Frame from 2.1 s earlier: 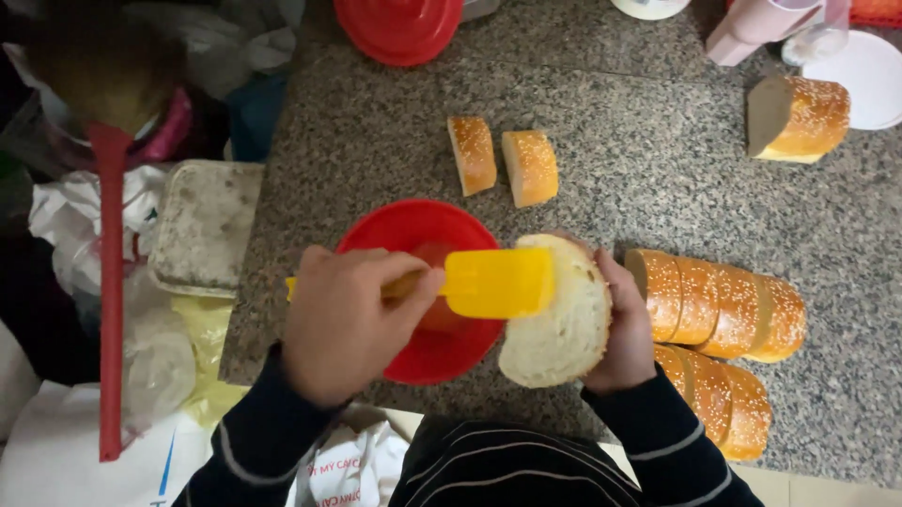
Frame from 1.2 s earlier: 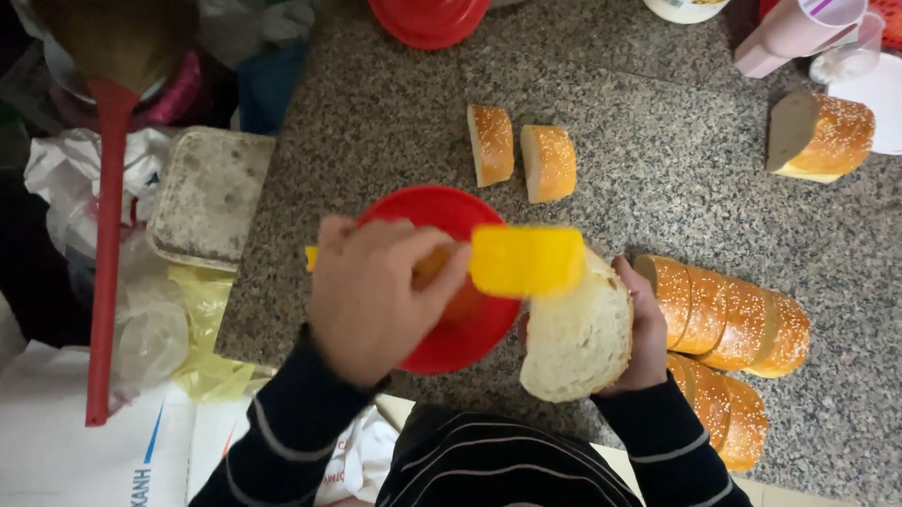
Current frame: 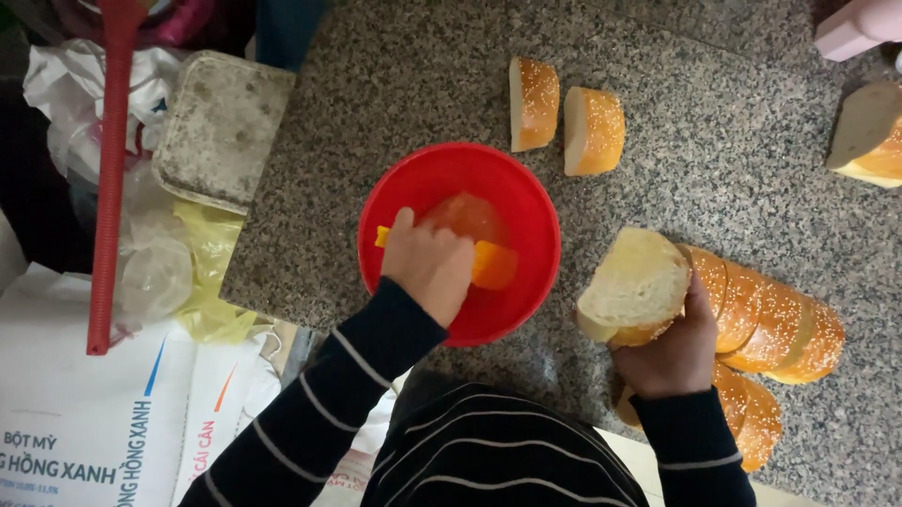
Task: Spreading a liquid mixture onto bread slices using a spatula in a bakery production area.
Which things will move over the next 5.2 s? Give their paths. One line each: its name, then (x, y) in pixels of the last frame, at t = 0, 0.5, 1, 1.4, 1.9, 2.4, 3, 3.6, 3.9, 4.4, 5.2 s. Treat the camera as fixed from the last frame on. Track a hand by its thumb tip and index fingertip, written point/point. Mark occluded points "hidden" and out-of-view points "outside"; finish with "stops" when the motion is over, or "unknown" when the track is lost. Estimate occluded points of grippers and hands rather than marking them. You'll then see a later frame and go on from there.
yellow spatula: (476, 262) (471, 248) (559, 274) (629, 285) (701, 292) (538, 285) (501, 229) (432, 231) (465, 244) (405, 245) (469, 239)
sesame bread slice: (634, 287) (630, 278) (643, 248) (603, 316) (599, 344) (648, 324) (638, 274) (585, 251) (596, 239) (605, 297) (612, 287)
left hand: (444, 271)/(447, 287) (451, 238)/(449, 244) (530, 296)/(543, 266) (641, 259)/(600, 243) (721, 298)/(672, 269) (552, 271)/(503, 273) (501, 214)/(464, 227) (438, 228)/(410, 230) (447, 241)/(439, 239) (454, 267)/(453, 285) (448, 227)/(451, 225)
right hand: (695, 265)/(644, 244) (695, 251)/(639, 230) (700, 222)/(637, 194) (642, 245)/(597, 237) (596, 320)/(594, 257) (691, 255)/(648, 267) (701, 252)/(667, 227) (548, 278)/(621, 225) (564, 254)/(633, 198) (661, 260)/(619, 247) (677, 253)/(625, 237)

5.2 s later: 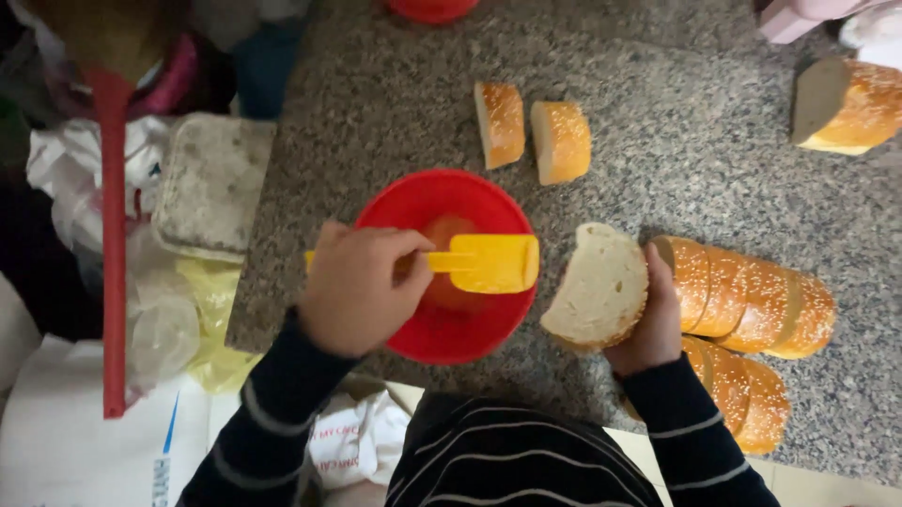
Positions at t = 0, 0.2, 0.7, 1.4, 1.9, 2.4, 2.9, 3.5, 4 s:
yellow spatula: (450, 262) (482, 229) (488, 259) (485, 232) (479, 256) (387, 263) (387, 265) (450, 262) (513, 291)
sesame bread slice: (598, 289) (584, 275) (612, 271) (613, 293) (612, 287) (617, 293) (617, 293) (604, 275) (615, 254)
left hand: (428, 254)/(432, 251) (465, 218)/(455, 230) (472, 263)/(468, 249) (485, 232)/(461, 252) (472, 249)/(445, 267) (441, 284)/(444, 303) (439, 289)/(445, 309) (433, 253)/(428, 258) (484, 312)/(496, 282)
right hand: (652, 248)/(603, 239) (640, 231)/(585, 221) (671, 226)/(603, 215) (670, 243)/(618, 215) (675, 240)/(618, 213) (665, 253)/(614, 239) (667, 259)/(605, 248) (663, 243)/(610, 229) (667, 219)/(606, 202)

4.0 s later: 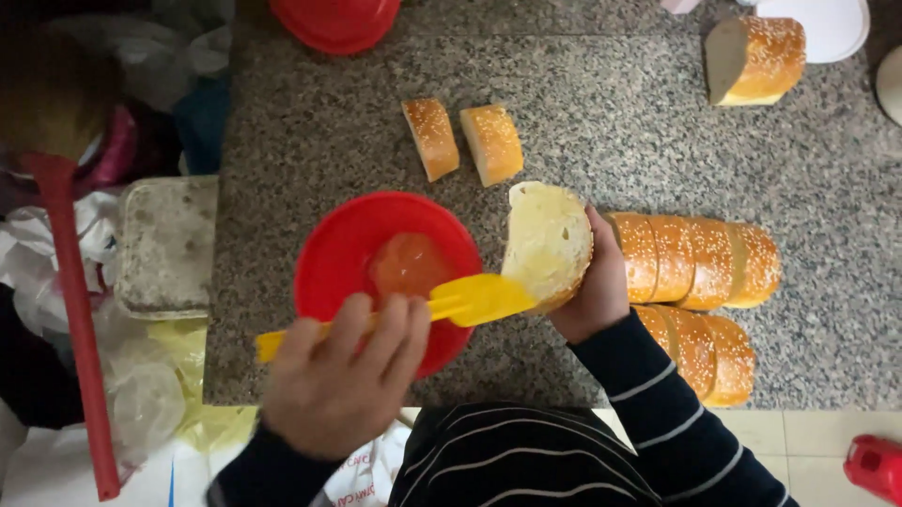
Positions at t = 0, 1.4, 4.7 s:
yellow spatula: (431, 307) (425, 291) (391, 272)
sesame bread slice: (547, 246) (580, 288) hidden
sesame bread slice: (740, 61) (740, 61) (692, 23)
left hand: (405, 333)/(415, 302) (423, 286)/(395, 299) (386, 277)/(364, 265)
right hand: (585, 205)/(530, 198) (622, 235)/(555, 225) (655, 44)/outside

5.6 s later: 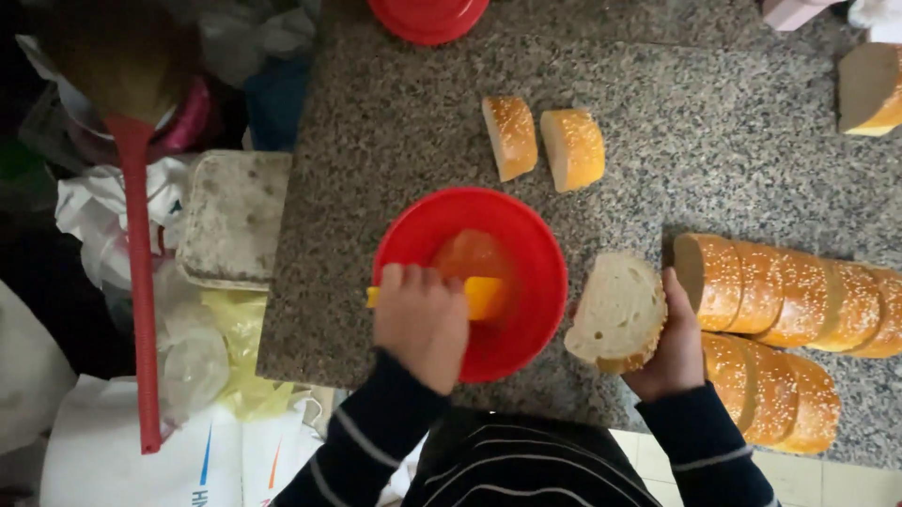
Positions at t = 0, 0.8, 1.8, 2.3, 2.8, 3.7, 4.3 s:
yellow spatula: (467, 297) (490, 301) (576, 288) (498, 274) (543, 291) (420, 301) (481, 298)
sesame bread slice: (617, 311) (620, 322) (633, 299) (652, 311) (657, 321) (643, 308) (635, 302)
left hand: (453, 302)/(448, 293) (465, 318)/(466, 328) (546, 313)/(548, 280) (496, 269)/(475, 286) (529, 278)/(506, 285) (472, 313)/(472, 325) (463, 310)/(461, 314)
right hand: (668, 269)/(613, 263) (669, 281)/(617, 272) (696, 244)/(619, 239) (716, 258)/(642, 244) (722, 259)/(636, 244) (694, 273)/(636, 259) (694, 268)/(638, 257)

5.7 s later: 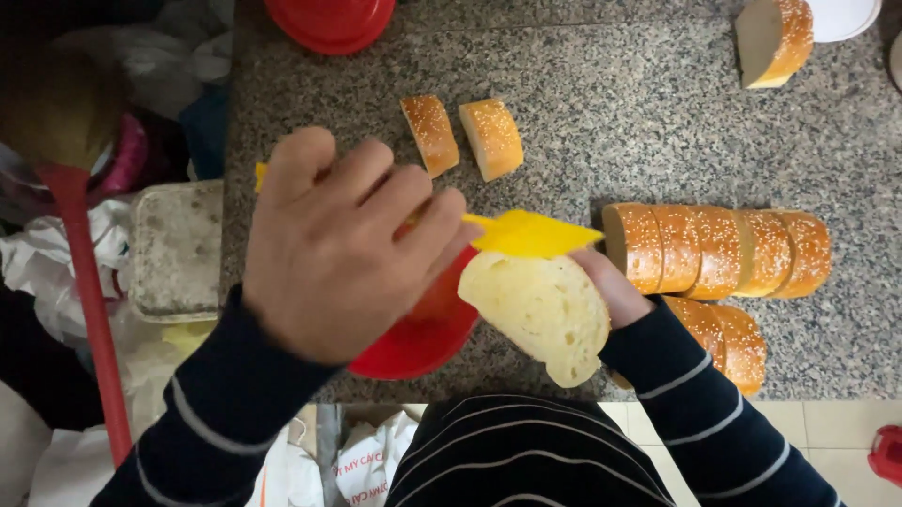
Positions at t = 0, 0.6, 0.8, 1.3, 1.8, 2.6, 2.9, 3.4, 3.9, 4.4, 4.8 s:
yellow spatula: (472, 225) (420, 287) (467, 304) (390, 285) (351, 296) (412, 279) (349, 293) (397, 288) (370, 259) (415, 281) (375, 261)
sesame bread slice: (540, 313) (572, 274) (562, 272) (580, 250) (524, 249) (534, 254) (541, 280) (548, 279) (532, 255) (528, 259) (526, 283)
left hand: (503, 226)/(428, 235) (418, 278)/(387, 286) (454, 286)/(420, 306) (388, 282)/(362, 311) (341, 293)/(321, 320) (394, 296)/(395, 303) (393, 307)/(401, 323) (386, 295)/(379, 302) (345, 272)/(339, 265) (380, 325)/(391, 284) (361, 259)/(348, 266)
right hand: (543, 231)/(515, 245) (593, 205)/(555, 225) (586, 205)/(551, 218) (622, 192)/(551, 201) (508, 278)/(572, 220) (532, 257)/(569, 199) (575, 239)/(542, 228) (584, 229)/(538, 231) (574, 203)/(521, 199) (571, 203)/(503, 207) (563, 214)/(501, 206)

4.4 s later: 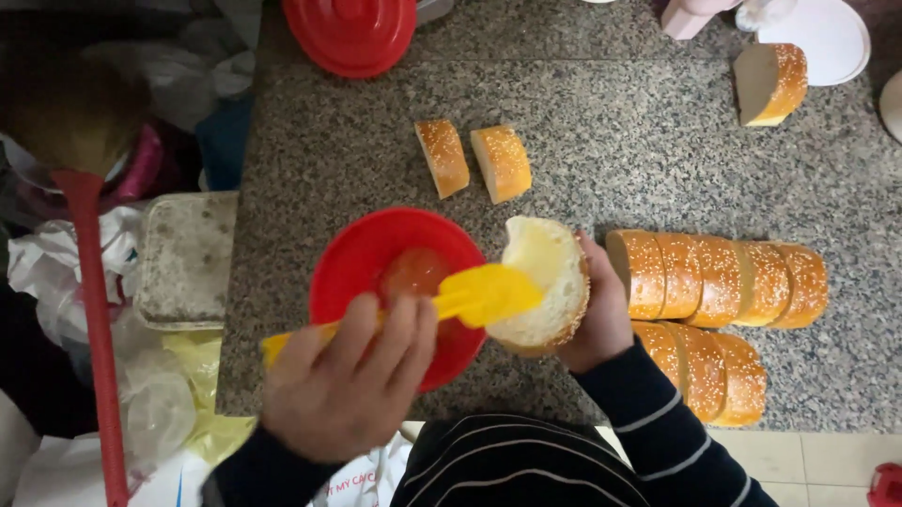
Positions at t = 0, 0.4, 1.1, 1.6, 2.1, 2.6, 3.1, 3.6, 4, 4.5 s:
yellow spatula: (440, 303) (398, 281) (390, 277) (426, 302) (422, 301) (354, 316) (413, 308) (406, 289) (448, 319) (508, 261)
sesame bread slice: (541, 284) (539, 308) (553, 320) (555, 324) (565, 307) (553, 305) (551, 303) (554, 277) (552, 265) (551, 339)
left hand: (407, 344)/(417, 305) (386, 279)/(371, 285) (382, 271)/(361, 277) (405, 284)/(388, 296) (400, 319)/(401, 330) (404, 331)/(413, 346) (400, 320)/(396, 328) (381, 296)/(381, 286) (417, 350)/(425, 319) (523, 258)/(463, 258)
right hand: (584, 233)/(518, 234) (577, 243)/(515, 232) (579, 249)/(557, 276) (578, 259)/(545, 271) (597, 259)/(550, 260) (593, 270)/(548, 265) (593, 269)/(548, 264) (597, 233)/(548, 230) (596, 223)/(542, 218) (566, 277)/(547, 259)

